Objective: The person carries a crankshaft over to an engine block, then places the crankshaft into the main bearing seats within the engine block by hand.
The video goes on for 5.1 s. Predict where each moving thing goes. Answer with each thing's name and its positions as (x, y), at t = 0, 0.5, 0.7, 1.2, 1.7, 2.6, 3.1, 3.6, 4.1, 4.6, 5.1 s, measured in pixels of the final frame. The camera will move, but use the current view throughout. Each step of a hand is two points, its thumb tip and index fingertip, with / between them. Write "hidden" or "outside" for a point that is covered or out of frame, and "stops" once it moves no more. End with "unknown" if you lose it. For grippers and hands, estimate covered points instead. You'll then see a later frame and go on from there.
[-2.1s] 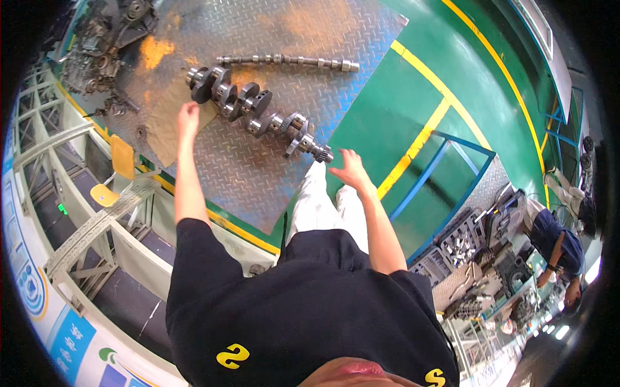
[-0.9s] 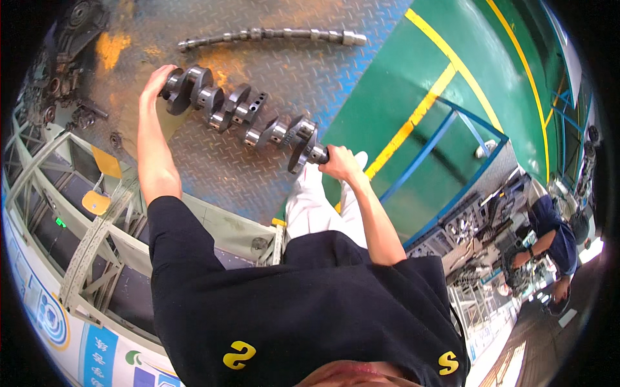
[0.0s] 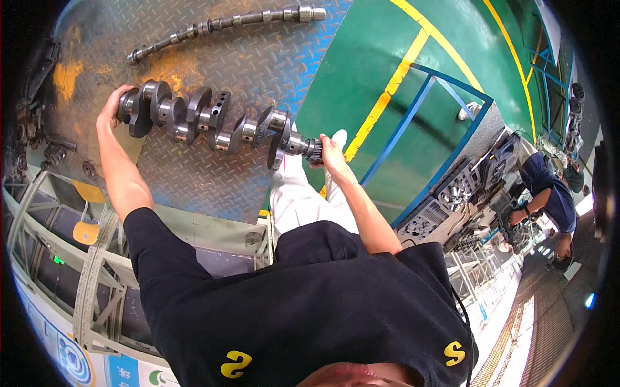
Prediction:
steel crankshaft: (215, 120) (219, 127) (219, 127) (219, 128) (219, 129) (220, 127) (248, 146) (299, 158) (336, 183) (409, 196) (450, 215)
left hand: (130, 84)/(135, 92) (129, 102)/(137, 106) (129, 109)/(137, 111) (125, 109)/(131, 112) (123, 109)/(129, 114) (129, 106)/(135, 111) (148, 127)/(155, 128) (197, 116)/(204, 123) (201, 114)/(211, 122) (328, 90)/(326, 102) (427, 112)/(423, 122)
right hand: (319, 137)/(314, 148) (323, 126)/(316, 135) (324, 122)/(314, 126) (314, 140)/(316, 128) (310, 142)/(314, 127) (326, 126)/(321, 140) (351, 138)/(344, 150) (380, 163)/(374, 168) (399, 186)/(388, 188) (424, 213)/(414, 211) (432, 236)/(423, 233)

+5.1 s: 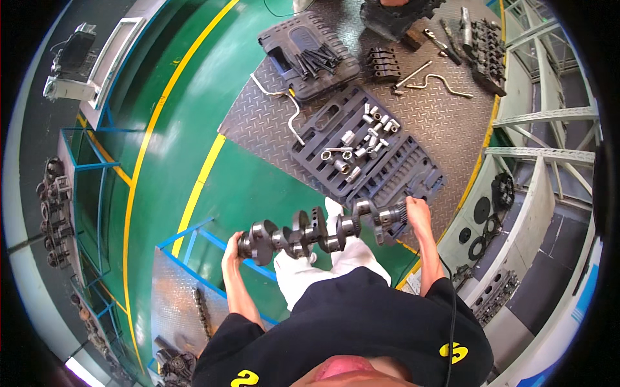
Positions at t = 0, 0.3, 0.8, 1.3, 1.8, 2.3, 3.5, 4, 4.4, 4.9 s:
steel crankshaft: (320, 232) (309, 209) (248, 157) (251, 130) stops
left hand: (241, 232)/(249, 235) (231, 197)/(237, 202) (213, 105)/(214, 113) (232, 72)/(231, 80) (227, 75)/(229, 81) (222, 68)/(222, 73) (318, 168)/(319, 156) (394, 216)/(392, 208) (440, 233)/(431, 229) (410, 243)/(403, 243)
right hand: (409, 197)/(407, 203) (405, 200)/(402, 209) (324, 227)/(315, 233) (300, 212)/(290, 215) (300, 212)/(291, 214) (298, 203)/(289, 205) (381, 362)/(378, 358) (361, 364)/(357, 366) (470, 330)/(472, 327) (531, 259)/(530, 255)

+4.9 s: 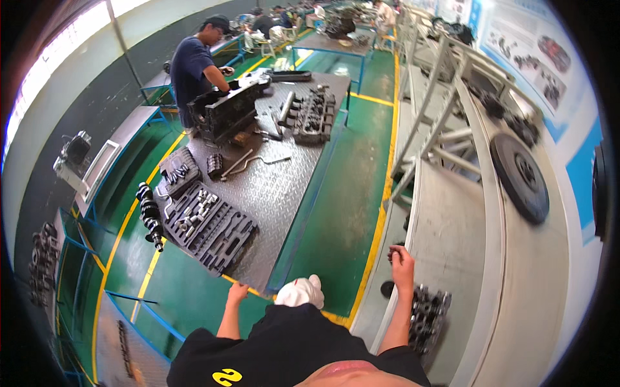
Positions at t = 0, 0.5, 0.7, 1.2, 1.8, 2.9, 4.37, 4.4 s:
left hand: (246, 284)/(245, 287) (267, 201)/(266, 204) (259, 165)/(256, 165) (213, 110)/(211, 113) (203, 118)/(203, 121) (206, 117)/(204, 120) stops
right hand: (395, 252)/(391, 248) (351, 130)/(349, 130) (352, 78)/(348, 78) (262, 47)/(260, 48) (237, 93)/(237, 93) (238, 93)/(237, 93) (247, 132)/(238, 137) (248, 131)/(238, 137)

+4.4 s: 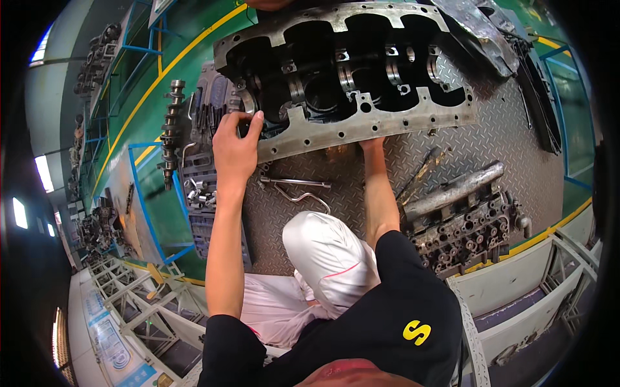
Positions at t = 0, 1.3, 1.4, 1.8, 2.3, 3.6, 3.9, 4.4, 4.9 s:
left hand: (261, 115)/(250, 120) (256, 120)/(250, 119) (258, 120)/(252, 119) (266, 113)/(262, 115) (247, 120)/(243, 121) (240, 134)/(237, 133) (241, 135)/(238, 134) (242, 136)/(241, 133) (238, 133)/(237, 135)
right hand: (389, 115)/(369, 103) (388, 121)/(369, 109) (388, 121)/(371, 113) (399, 119)/(384, 107) (386, 119)/(369, 107) unknown

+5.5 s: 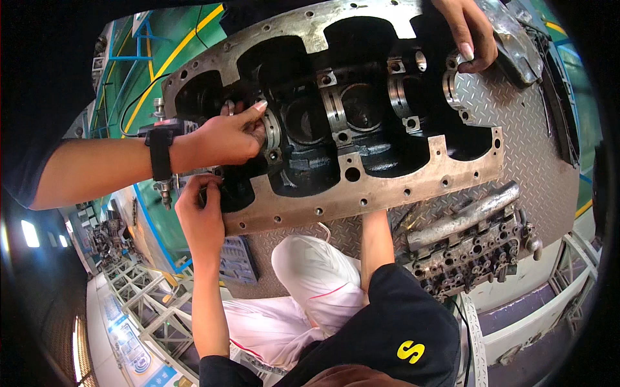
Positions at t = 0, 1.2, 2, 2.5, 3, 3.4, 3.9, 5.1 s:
small curved bearing shell: hidden hidden hidden hidden hidden hidden (357, 201) outside
left hand: (211, 185)/(214, 182) (199, 180)/(209, 174) (205, 167)/(216, 165) (202, 164)/(215, 159) (202, 160)/(211, 153) (218, 159)/(223, 152) (196, 132)/(203, 125) (254, 139)/(260, 132)

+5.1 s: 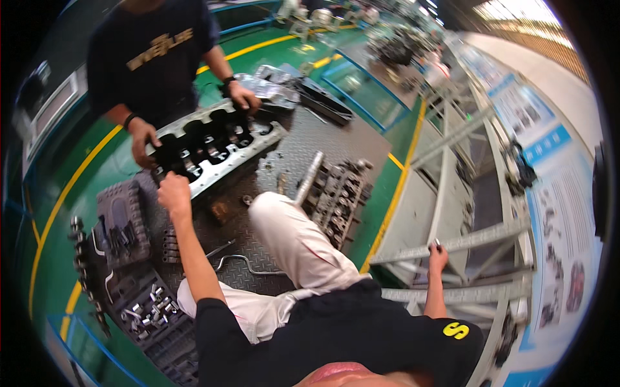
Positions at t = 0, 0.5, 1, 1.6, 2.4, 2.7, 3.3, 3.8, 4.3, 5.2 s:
small curved bearing shell: (437, 244) (227, 121) (229, 130) (235, 139) stops
left hand: (176, 176)/(174, 179) (160, 189)/(159, 193) (164, 190)/(164, 193) (170, 184)/(171, 184) stops
right hand: (432, 243)/(433, 245) (229, 125)/(229, 122) (236, 136)/(237, 131) (242, 142)/(240, 139) (245, 144)/(237, 143) (242, 146)/(235, 144) (227, 146)/(238, 140) (230, 147)/(238, 137) (230, 149)/(241, 140) (229, 146)/(234, 143)

